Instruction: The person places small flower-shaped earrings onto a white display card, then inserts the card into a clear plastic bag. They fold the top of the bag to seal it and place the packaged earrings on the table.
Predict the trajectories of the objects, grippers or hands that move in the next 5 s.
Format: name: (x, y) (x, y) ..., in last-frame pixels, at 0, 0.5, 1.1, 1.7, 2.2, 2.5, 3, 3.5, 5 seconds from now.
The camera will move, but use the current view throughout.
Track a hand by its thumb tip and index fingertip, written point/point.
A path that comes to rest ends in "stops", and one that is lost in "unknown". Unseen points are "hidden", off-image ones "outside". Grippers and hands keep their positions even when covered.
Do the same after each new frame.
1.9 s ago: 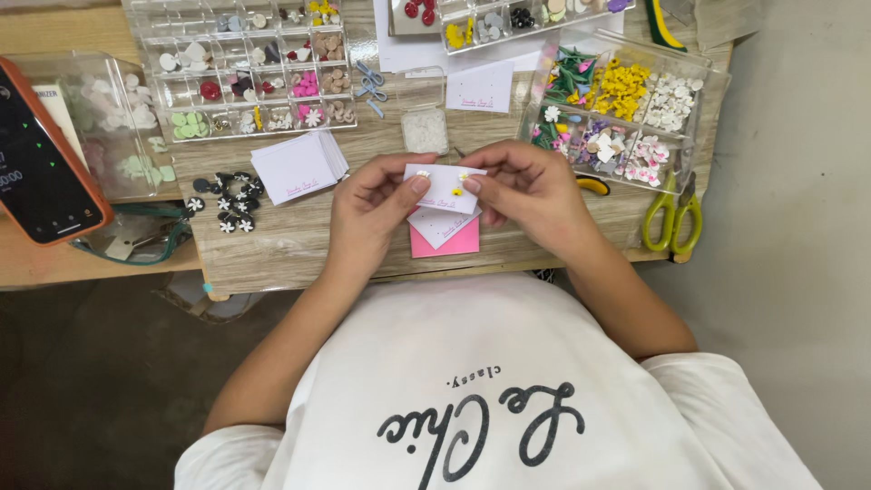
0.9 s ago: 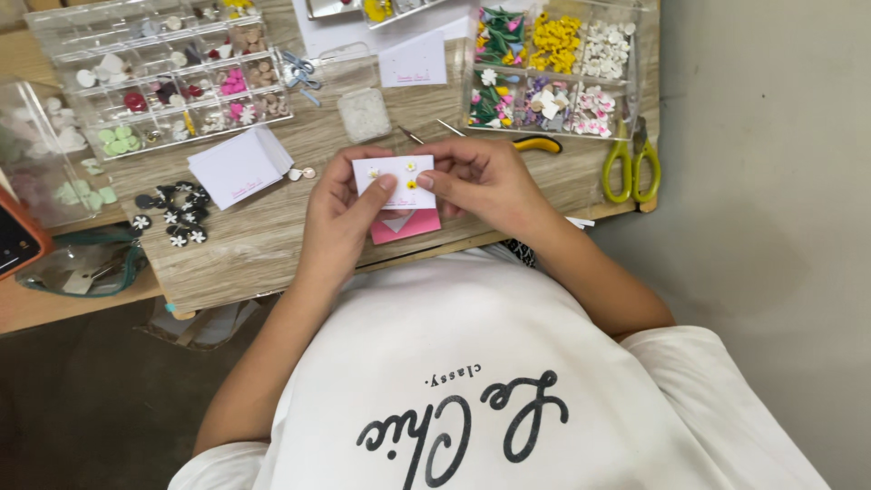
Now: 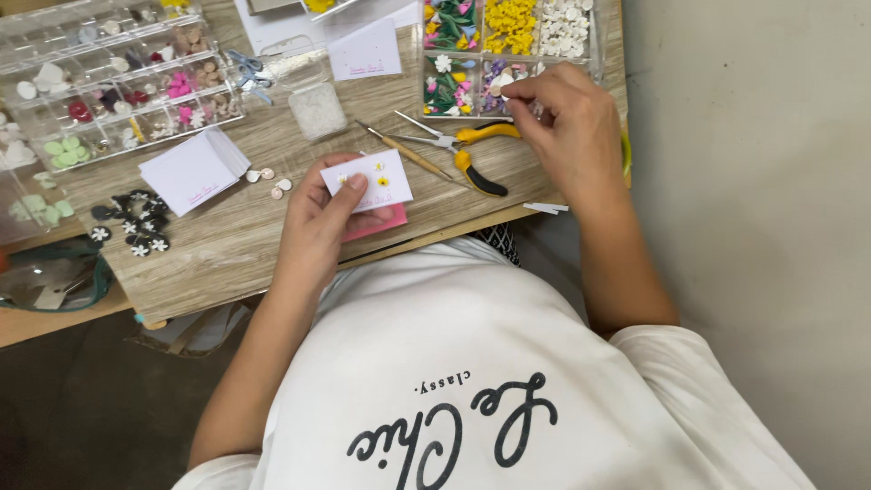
white display card with flower earrings: (367, 181) (410, 112) (404, 101) (401, 104) (400, 107) (400, 108) (402, 112) (404, 114) (411, 118)
large white flower earring: (501, 84) (502, 88) (515, 64) hidden hidden hidden hidden hidden hidden
left hand: (359, 180)/(357, 165) (405, 111)/(403, 103) (398, 100)/(396, 89) (396, 103)/(397, 93) (396, 107)/(396, 97) (396, 107)/(396, 97) (398, 110)/(396, 102) (401, 112)/(399, 104) (408, 116)/(404, 107)
right hand: (513, 98)/(506, 92) (510, 108)/(521, 74) (526, 74)/(532, 61) (510, 74)/(526, 64) (499, 114)/(488, 86) (511, 81)/(508, 71) (493, 106)/(492, 93) (506, 72)/(493, 67) (507, 106)/(500, 97)

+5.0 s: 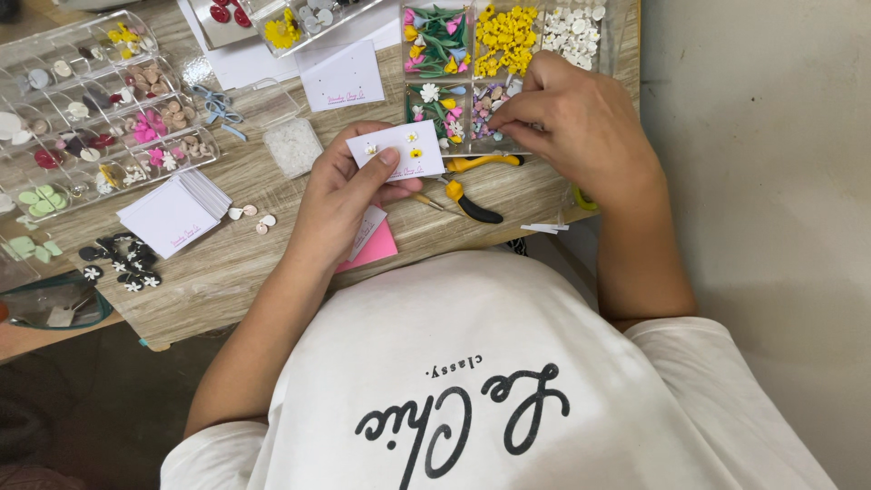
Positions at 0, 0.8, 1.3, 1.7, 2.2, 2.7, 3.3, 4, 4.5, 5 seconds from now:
white display card with flower earrings: (396, 152) (397, 155) (402, 154) (405, 150) (399, 150) (396, 151) (402, 152) (375, 130) (314, 138) (295, 156)
purple flower stud earring: hidden hidden hidden hidden hidden hidden hidden (471, 141) (323, 180) (289, 199)
left hand: (392, 154)/(389, 138) (394, 157)/(392, 141) (398, 155)/(398, 141) (401, 151)/(399, 135) (396, 152)/(393, 136) (392, 152)/(389, 137) (399, 154)/(397, 138) (354, 150)/(369, 125) (288, 168)/(291, 115) (281, 186)/(296, 149)
right hand: (503, 131)/(496, 121) (495, 131)/(493, 117) (494, 127)/(494, 116) (532, 118)/(528, 112) (500, 138)/(494, 125) (491, 135)/(502, 125) (519, 128)/(512, 120) (473, 134)/(477, 129) (330, 176)/(331, 167) (297, 192)/(298, 184)

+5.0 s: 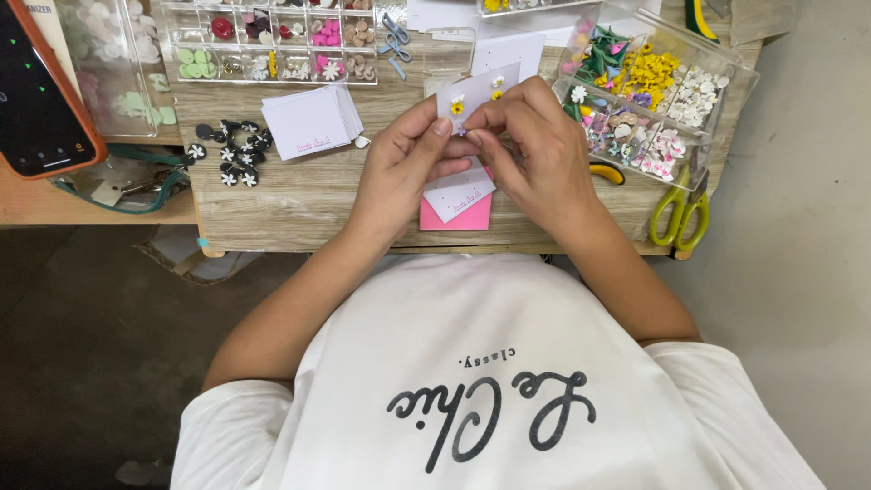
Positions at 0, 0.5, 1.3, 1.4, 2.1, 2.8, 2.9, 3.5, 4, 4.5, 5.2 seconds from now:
white display card with flower earrings: (478, 98) (465, 105) (469, 106) (469, 107) (429, 145) (358, 110) (354, 106) (355, 86) (363, 89) (372, 101) (389, 110)
purple flower stud earring: (463, 132) (447, 126) (450, 127) (451, 129) (413, 169) hidden hidden hidden hidden hidden hidden
purple flower stud earring: hidden hidden hidden hidden hidden (384, 115) (380, 110) hidden hidden hidden (414, 116)
left hand: (447, 122)/(463, 98) (441, 127)/(454, 105) (446, 132)/(454, 108) (447, 133)/(454, 108) (458, 163)/(451, 129) (377, 117)/(374, 99) (375, 109)/(372, 91) (372, 89)/(372, 74) (384, 93)/(381, 81) (393, 106)/(386, 94) (407, 117)/(401, 104)
right hand: (477, 127)/(476, 122) (506, 118)/(491, 99) (498, 126)/(502, 115) (498, 126)/(502, 115) (460, 157)/(473, 141) (459, 102)/(455, 98) (454, 102)/(452, 99) (442, 97)/(448, 96) (450, 98)/(454, 97) (450, 102)/(458, 98) (455, 103)/(460, 100)

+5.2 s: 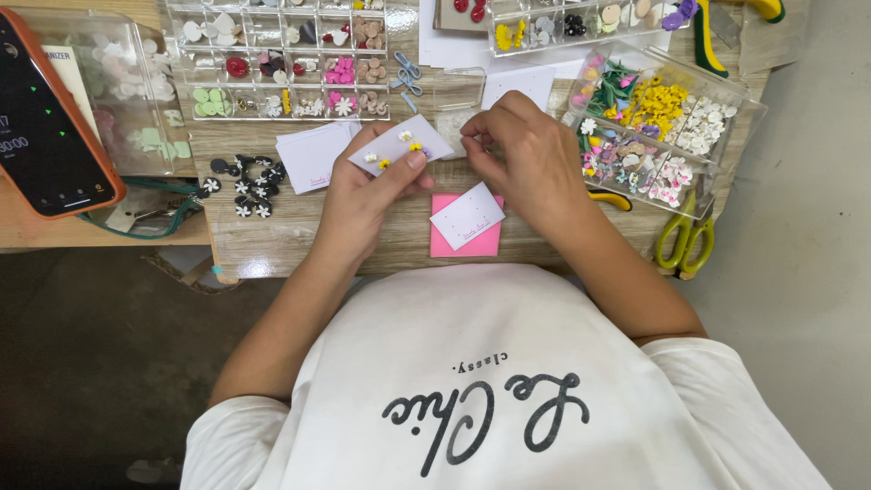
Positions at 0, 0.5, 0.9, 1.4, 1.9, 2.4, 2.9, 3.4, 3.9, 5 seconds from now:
white display card with flower earrings: (401, 148) (416, 154) (434, 168) (433, 163) (435, 167) (441, 175) (443, 176) (443, 179) (445, 178) (405, 133)
purple flower stud earring: (426, 154) hidden hidden hidden (458, 175) hidden hidden hidden hidden (426, 135)
left hand: (419, 156)/(413, 140) (437, 163)/(429, 151) (454, 178)/(444, 172) (451, 171)/(442, 160) (455, 178)/(453, 164) (466, 191)/(462, 175) (472, 187)/(469, 169) (464, 189)/(461, 169) (467, 190)/(465, 168) (401, 162)/(400, 137)
right hand: (466, 140)/(471, 137) (471, 143)/(478, 141) (486, 136)/(486, 136) (477, 140)/(483, 136) (479, 160)/(475, 159) (481, 170)/(476, 166) (482, 173)/(477, 171) (481, 179)/(476, 176) (477, 183)/(476, 178) (477, 144)/(474, 138)

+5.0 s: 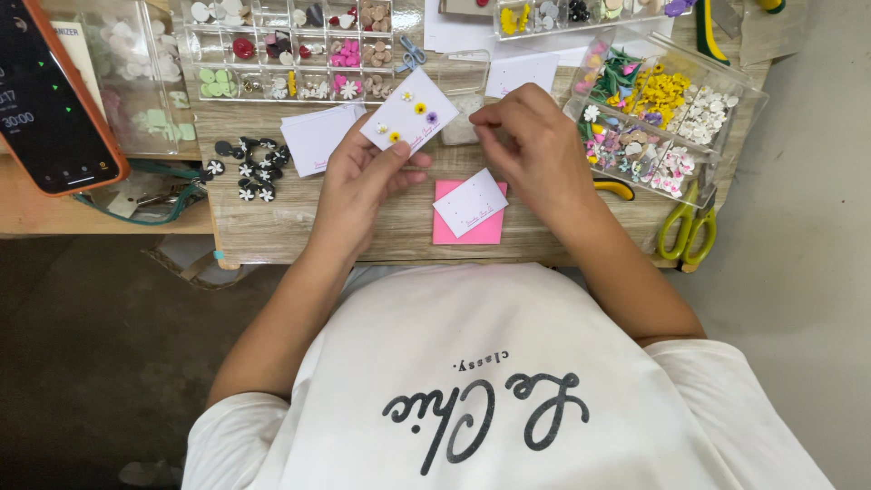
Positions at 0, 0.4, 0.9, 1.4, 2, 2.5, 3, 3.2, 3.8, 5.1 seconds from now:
white display card with flower earrings: (410, 116) (414, 116) (407, 108) (408, 108) (435, 140) (465, 171) (483, 188) (485, 184) (478, 181) (503, 212)
purple flower stud earring: hidden hidden hidden hidden hidden hidden (468, 168) (469, 164) (461, 164) (479, 204)
purple flower stud earring: (430, 118) (436, 120) (428, 108) (431, 106) (453, 156) (462, 189) (474, 207) (476, 203) (468, 201) hidden
left hand: (405, 144)/(404, 120) (405, 148)/(410, 133) (398, 138)/(409, 116) (404, 140)/(412, 114) (420, 149)/(424, 118) (441, 163)/(441, 146) (465, 165)/(471, 127) (467, 161)/(474, 128) (459, 163)/(465, 129) (486, 206)/(482, 192)
right hand: (481, 126)/(478, 121) (463, 131)/(471, 127) (459, 129)/(468, 123) (458, 133)/(470, 130) (474, 136)/(469, 122) (471, 127)/(477, 121) (491, 135)/(492, 128) (495, 126)/(491, 118) (480, 131)/(489, 124) (495, 187)/(498, 184)

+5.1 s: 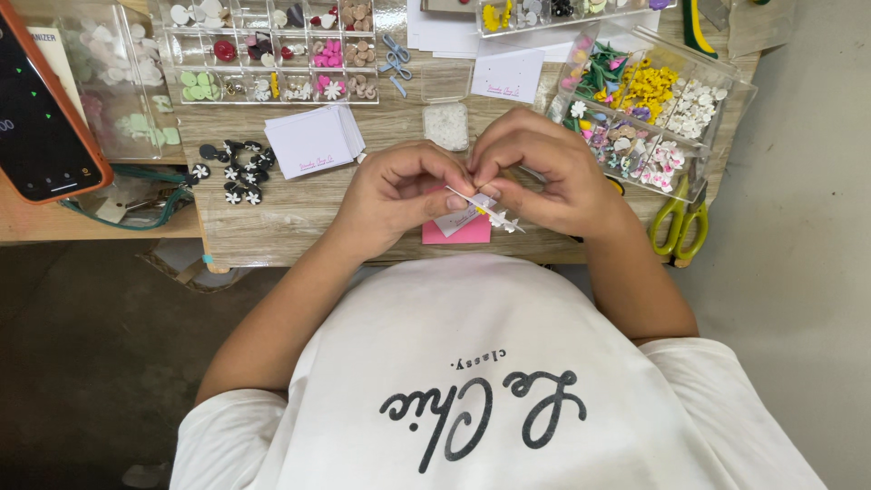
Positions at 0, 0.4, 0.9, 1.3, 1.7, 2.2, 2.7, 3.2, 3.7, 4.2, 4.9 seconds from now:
white display card with flower earrings: (486, 211) (483, 213) (481, 214) (477, 204) (434, 111) (441, 147) (436, 188) (442, 213) (429, 217) (343, 228) (343, 216)
purple flower stud earring: (463, 203) (467, 201) (465, 196) (461, 186) (404, 119) (418, 166) (416, 207) (420, 228) (410, 234) (376, 236) (330, 239)
purple flower stud earring: hidden (473, 218) (472, 224) (469, 213) (444, 135) (459, 163) (456, 201) (460, 224) (412, 228) (366, 232) (364, 224)
left hand: (469, 205)/(466, 191) (462, 198)/(459, 180) (464, 195)/(459, 176) (455, 183)/(450, 164) (401, 122)/(398, 115) (405, 145)/(414, 107) (403, 170)/(431, 154) (401, 194)/(432, 173) (387, 200)/(420, 178) (346, 226)/(347, 184) (322, 208)/(348, 183)
right hand: (476, 187)/(479, 183) (475, 190)/(473, 185) (474, 191)/(470, 184) (473, 180)/(465, 171) (470, 162)/(472, 107) (473, 148)/(463, 153) (470, 190)/(473, 145) (474, 212)/(466, 198) (469, 220)/(456, 219) (380, 227)/(369, 223) (520, 174)/(510, 170)

